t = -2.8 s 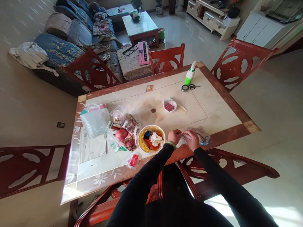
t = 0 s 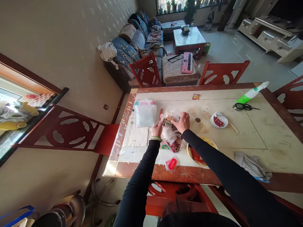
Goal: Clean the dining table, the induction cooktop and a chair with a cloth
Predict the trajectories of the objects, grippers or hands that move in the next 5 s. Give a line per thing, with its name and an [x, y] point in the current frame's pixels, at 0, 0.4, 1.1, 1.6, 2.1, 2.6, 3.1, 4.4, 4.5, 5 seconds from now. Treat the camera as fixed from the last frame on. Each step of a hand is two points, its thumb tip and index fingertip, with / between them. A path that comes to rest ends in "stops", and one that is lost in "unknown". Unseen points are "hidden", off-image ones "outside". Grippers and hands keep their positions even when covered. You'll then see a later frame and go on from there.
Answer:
small yellow snack packet: [196, 96] [196, 96] [196, 96] [196, 96] [195, 99] [166, 131] hidden [166, 146] stops
left hand: [162, 120]/[163, 122] [155, 121]/[156, 122] unknown
right hand: [174, 119]/[178, 116] [189, 114]/[188, 116] [175, 143]/[173, 140] [194, 106]/[194, 103] [196, 102]/[194, 101] [173, 136]/[169, 134] [165, 113]/[161, 114] [168, 142]/[166, 135] [177, 142]/[176, 133] [180, 142]/[183, 130]

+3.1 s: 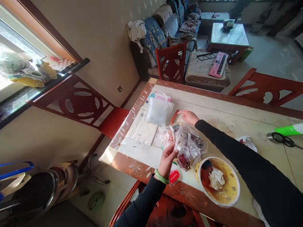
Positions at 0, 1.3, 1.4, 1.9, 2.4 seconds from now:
left hand: [180, 149]/[180, 142] [174, 147]/[172, 142] [169, 146]/[168, 143] [157, 115]/[147, 110] [154, 112]/[150, 109]
right hand: [183, 117]/[178, 116] [180, 154]/[179, 145] [191, 159]/[193, 147] [193, 158]/[202, 146] [197, 155]/[204, 146]

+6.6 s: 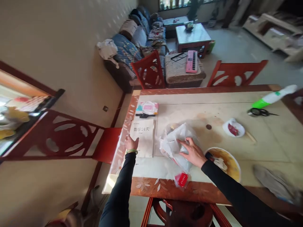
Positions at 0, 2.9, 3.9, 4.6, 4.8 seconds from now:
clear plastic bag of snacks: [176, 150] [176, 150] [176, 150] [178, 140] [182, 144]
left hand: [140, 137]/[133, 134] [176, 125]/[174, 126] [179, 140]/[175, 139] [173, 145]/[171, 145] [174, 141]/[170, 142]
right hand: [182, 152]/[178, 140] [241, 141]/[242, 130] [248, 123]/[245, 122] [173, 160]/[171, 162] [190, 152]/[187, 150]

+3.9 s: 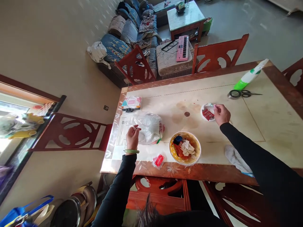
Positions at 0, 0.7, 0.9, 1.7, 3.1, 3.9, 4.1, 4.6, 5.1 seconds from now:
clear plastic bag of snacks: [151, 131] [148, 129] [148, 131] [143, 131] stops
red wrapper: [208, 114] [208, 114] [208, 114] [210, 113] [183, 147] stops
white ashtray: [208, 112] [208, 112] [208, 112] [208, 112] [209, 111] [190, 129] [180, 135] [184, 146] [178, 135]
grey cleaning cloth: [236, 160] [236, 160] [236, 160] [236, 160] [236, 160] [236, 160] [236, 160] [216, 150] [197, 154]
left hand: [140, 128]/[139, 128] [131, 132]/[133, 133] [132, 129]/[133, 131] [176, 152]/[169, 144] [174, 147]/[167, 137] unknown
right hand: [214, 107]/[212, 107] [141, 145]/[139, 147] [152, 137]/[149, 136] [216, 115]/[217, 116] [210, 115]/[210, 117] [198, 137]/[197, 137] [219, 149]/[221, 143] [220, 142]/[215, 141] [195, 148]/[188, 146]

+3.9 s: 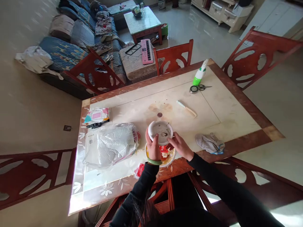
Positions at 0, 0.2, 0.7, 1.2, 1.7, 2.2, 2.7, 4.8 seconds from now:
white ashtray: [160, 132] [152, 140] [157, 149] [149, 140] [150, 140] [148, 141] [148, 141] [153, 141]
grey cleaning cloth: [210, 143] [210, 143] [187, 145] [171, 157] [157, 165] [166, 149] [158, 151] [164, 155]
right hand: [168, 137]/[169, 137] [190, 142]/[191, 136] [188, 136]/[185, 136] [168, 149]/[163, 148] [150, 146]/[148, 147] [156, 146]/[153, 145] [152, 147]/[150, 148] [155, 147]/[155, 147]

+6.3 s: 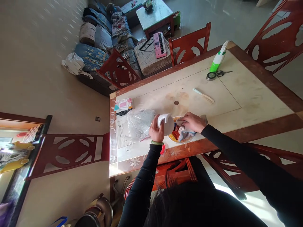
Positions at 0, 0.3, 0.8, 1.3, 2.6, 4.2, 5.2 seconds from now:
white ashtray: [166, 124] [165, 120] [166, 123] [166, 126] [172, 118] [166, 127] [166, 127]
grey cleaning cloth: [190, 129] [172, 128] [182, 125] [185, 111] [179, 114] [177, 123] [176, 121]
left hand: [161, 120]/[159, 114] [162, 119]/[161, 115] [164, 120]/[161, 115] [159, 120]/[160, 118] [169, 125]/[166, 115] [160, 123]/[163, 121] [163, 120]/[166, 122]
right hand: [183, 122]/[181, 120] [169, 123]/[168, 116] [178, 127]/[177, 130] [180, 110]/[179, 103] [177, 112]/[176, 106] [166, 127]/[163, 124] [167, 131]/[167, 134]

